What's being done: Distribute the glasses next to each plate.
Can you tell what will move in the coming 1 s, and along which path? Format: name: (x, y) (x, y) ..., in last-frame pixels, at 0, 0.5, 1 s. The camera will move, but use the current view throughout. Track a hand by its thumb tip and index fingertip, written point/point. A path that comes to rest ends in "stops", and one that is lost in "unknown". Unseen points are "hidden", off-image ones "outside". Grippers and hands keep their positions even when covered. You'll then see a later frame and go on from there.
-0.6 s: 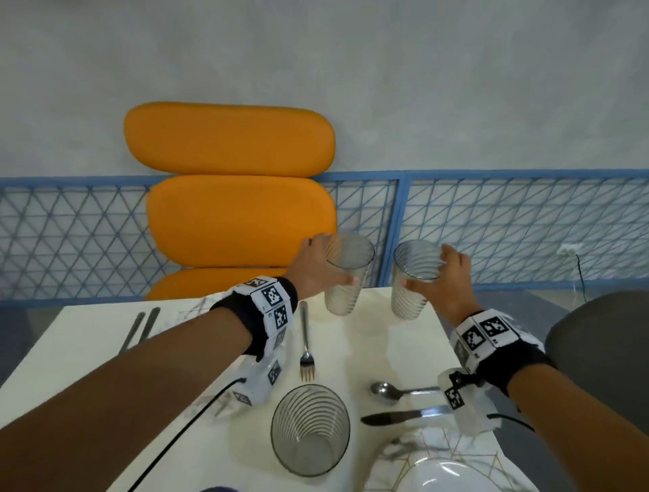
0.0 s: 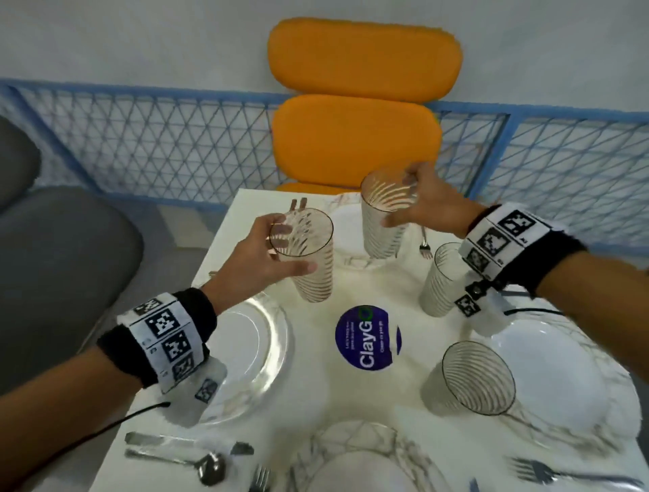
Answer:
clear ribbed drinking glass: (307, 255) (284, 351) (303, 361)
clear ribbed drinking glass: (385, 215) (309, 275) (309, 278)
left hand: (323, 266)/(292, 217) (294, 381)/(273, 317) (315, 398)/(293, 327)
right hand: (386, 217)/(412, 169) (303, 291)/(328, 245) (305, 293)/(327, 243)

